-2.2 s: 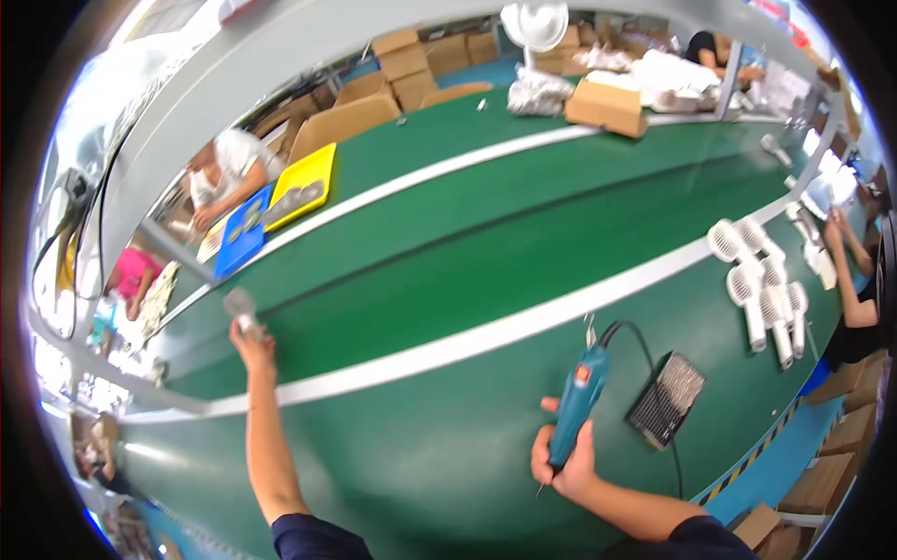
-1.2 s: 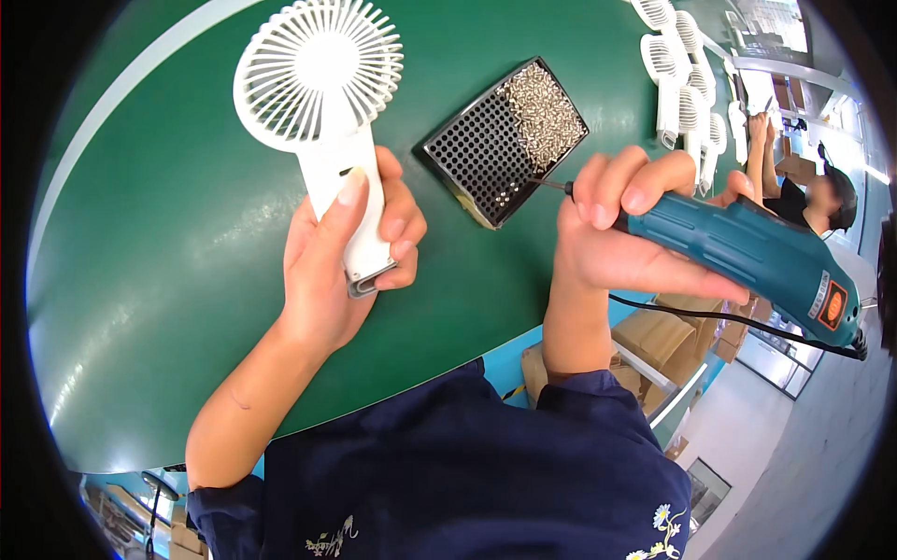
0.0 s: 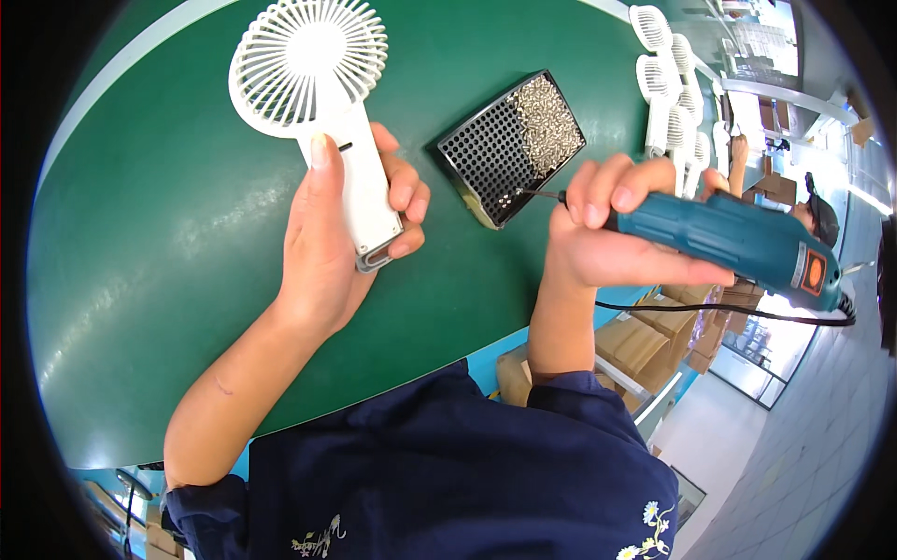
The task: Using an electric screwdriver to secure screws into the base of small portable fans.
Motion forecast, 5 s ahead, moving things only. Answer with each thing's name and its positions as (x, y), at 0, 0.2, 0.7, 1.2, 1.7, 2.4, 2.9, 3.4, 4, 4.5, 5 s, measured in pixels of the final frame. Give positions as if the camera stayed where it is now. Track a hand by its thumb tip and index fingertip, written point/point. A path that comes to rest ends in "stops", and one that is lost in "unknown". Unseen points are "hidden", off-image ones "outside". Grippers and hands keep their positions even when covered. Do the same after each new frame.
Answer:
teal electric screwdriver: (715, 235) (722, 281) (683, 331) (667, 347) (671, 349) (701, 242) (697, 236) (698, 231) (704, 237) (710, 369) (658, 367)
white handheld fan: (332, 126) (351, 121) (358, 120) (350, 124) (360, 120) (354, 117) (358, 120) (356, 121) (353, 117) (356, 120) (361, 116)
left hand: (308, 129)/(395, 143) (324, 127)/(412, 143) (339, 118)/(417, 144) (332, 121)/(413, 147) (341, 112)/(420, 146) (337, 117)/(408, 146) (339, 116)/(414, 150) (333, 119)/(411, 153) (335, 116)/(414, 147) (338, 120)/(420, 142) (343, 117)/(427, 137)
right hand: (721, 302)/(718, 165) (742, 338)/(764, 205) (710, 402)/(751, 200) (675, 384)/(726, 218) (683, 417)/(725, 237) (712, 303)/(712, 177) (706, 300)/(700, 164) (720, 283)/(707, 169) (708, 306)/(696, 165) (737, 438)/(803, 310) (688, 441)/(742, 221)

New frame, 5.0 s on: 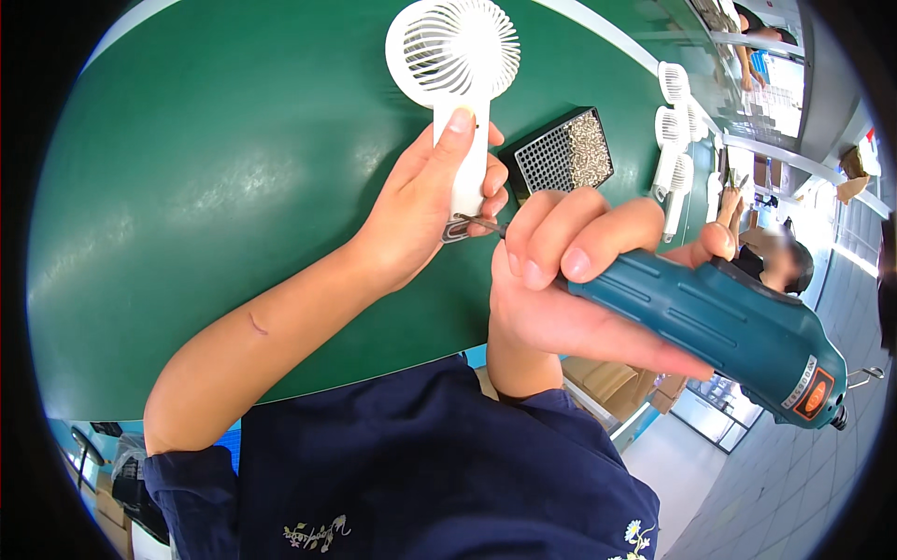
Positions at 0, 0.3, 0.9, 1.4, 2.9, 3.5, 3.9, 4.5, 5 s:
teal electric screwdriver: (694, 315) (676, 317) (678, 277) (617, 135) hidden hidden hidden hidden hidden
white handheld fan: (461, 105) (457, 112) (394, 49) outside hidden hidden hidden hidden hidden
left hand: (455, 100)/(506, 139) (453, 110)/(502, 147) (437, 62)/(460, 70) outside unknown
right hand: (707, 385)/(747, 219) (694, 390)/(731, 234) (677, 328)/(618, 190) (532, 121)/(496, 122) unknown

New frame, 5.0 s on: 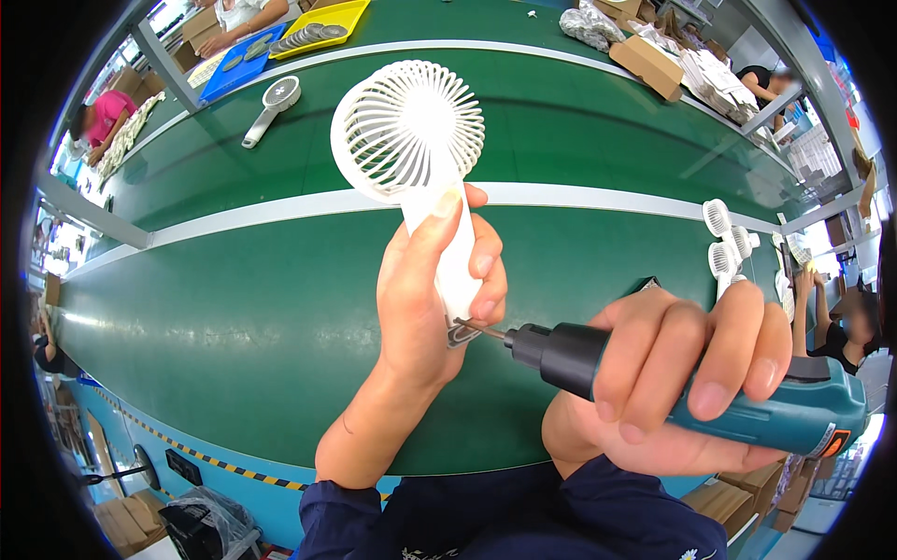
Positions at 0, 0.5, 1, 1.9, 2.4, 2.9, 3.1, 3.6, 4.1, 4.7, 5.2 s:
teal electric screwdriver: (694, 388) (711, 391) (709, 393) (716, 386) (657, 262) (480, 291) (481, 286) (494, 358) (587, 364) (614, 524) (616, 524)
white handheld fan: (430, 195) (410, 193) (418, 194) (431, 198) (311, 205) (236, 238) (246, 230) (243, 234) (235, 221) (268, 298) (276, 298)
left hand: (437, 194)/(482, 200) (417, 194)/(465, 196) (427, 197)/(470, 200) (435, 196)/(484, 211) (306, 194)/(366, 197) (212, 222)/(249, 225) (236, 220)/(300, 254) (213, 255)/(298, 288) (228, 223)/(298, 193) (252, 317)/(367, 279) (255, 318)/(363, 281)
right hand: (779, 454)/(755, 374) (790, 461)/(784, 378) (786, 472)/(771, 377) (792, 471)/(771, 353) (645, 261)/(578, 218) (392, 327)/(404, 309) (384, 329)/(398, 302) (387, 349)/(403, 324) (540, 448)/(521, 275) outside outside

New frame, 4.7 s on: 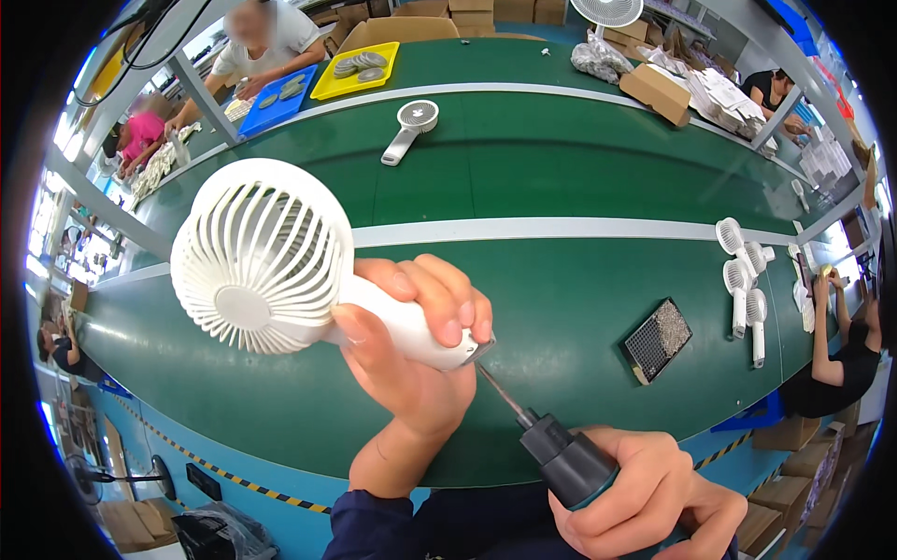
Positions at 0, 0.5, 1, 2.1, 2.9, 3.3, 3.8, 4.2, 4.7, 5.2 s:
teal electric screwdriver: (624, 511) (624, 508) (624, 496) (624, 497) (501, 304) (504, 290) (777, 377) (784, 358) (741, 317) (747, 329)
white handheld fan: (334, 297) (338, 298) (340, 295) hidden (303, 266) (335, 228) (801, 308) (773, 324) (767, 313) (767, 313)
right hand: outside outside outside/(675, 559) outside (418, 351)/(433, 323) (452, 328)/(457, 289) (798, 350)/(793, 355) (775, 348)/(769, 362) (725, 326)/(756, 324) (738, 330)/(761, 333)

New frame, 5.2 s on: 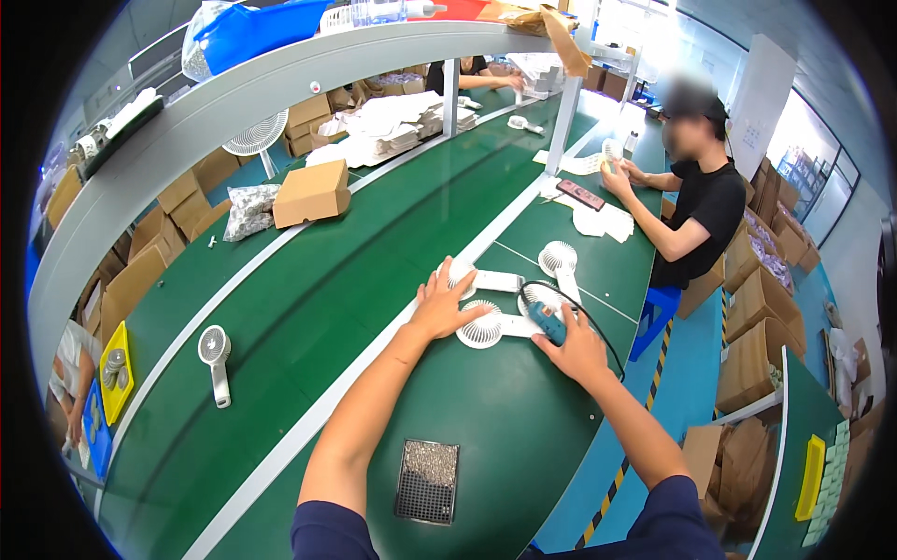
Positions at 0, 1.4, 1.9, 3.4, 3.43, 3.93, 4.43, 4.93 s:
teal electric screwdriver: (548, 323) (540, 388) (496, 487) (484, 498) (483, 499) (483, 484) (481, 464) (458, 453)
white handheld fan: (217, 363) (293, 486) (316, 504) (339, 509) (338, 509) (361, 512) (361, 501) (393, 501)
white handheld fan: (474, 279) (503, 232) stops
white handheld fan: (499, 325) (526, 267) stops
white handheld fan: (551, 301) (574, 261) stops
left hand: (487, 312)/(473, 272) (305, 492)/(319, 477) (317, 516)/(345, 503) (328, 520)/(367, 512) (328, 520)/(367, 512) (426, 545)/(399, 522) (430, 529)/(411, 509) (448, 537)/(436, 520)
right hand: (537, 339)/(569, 306) (588, 398)/(505, 360) (547, 506)/(462, 453) (531, 516)/(448, 469) (530, 519)/(449, 471) (533, 483)/(449, 454) (527, 455)/(447, 429) (495, 430)/(422, 435)

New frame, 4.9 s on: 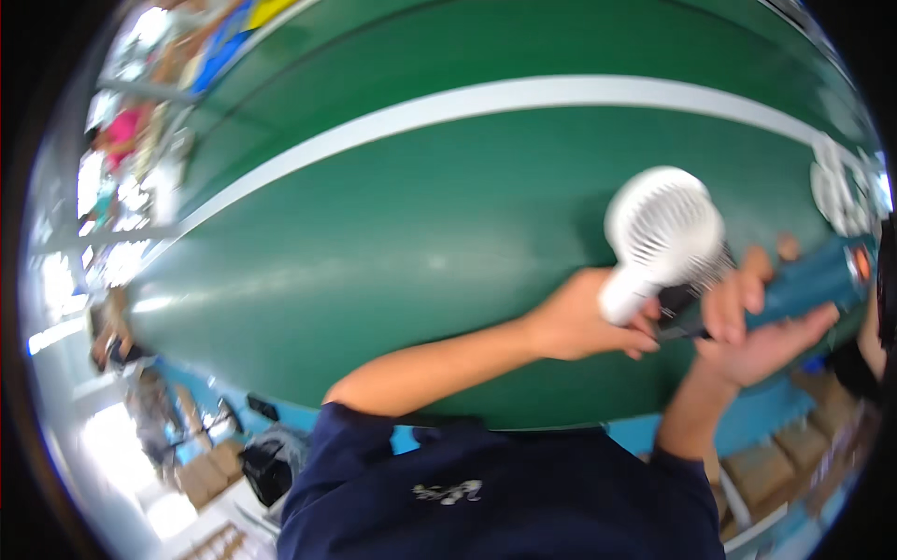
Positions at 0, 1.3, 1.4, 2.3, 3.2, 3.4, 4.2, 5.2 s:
teal electric screwdriver: (792, 290) (760, 389) (759, 388) (769, 386) (759, 391) (760, 393) (788, 365) (779, 386)
white handheld fan: (646, 255) (580, 220) (581, 220) (579, 220) (581, 222) (580, 222) (584, 213) (587, 216)
left hand: (649, 344)/(651, 314) (587, 228)/(615, 260) (588, 228)/(615, 260) (587, 227)/(615, 262) (587, 229)/(614, 263) (587, 229)/(614, 263) (597, 228)/(620, 248) (602, 228)/(625, 252)
right hand: (835, 312)/(787, 237) (768, 465)/(795, 340) (768, 465)/(795, 339) (772, 463)/(791, 315) (766, 467)/(782, 318) (765, 473)/(786, 329) (799, 429)/(808, 314) (771, 450)/(785, 322)

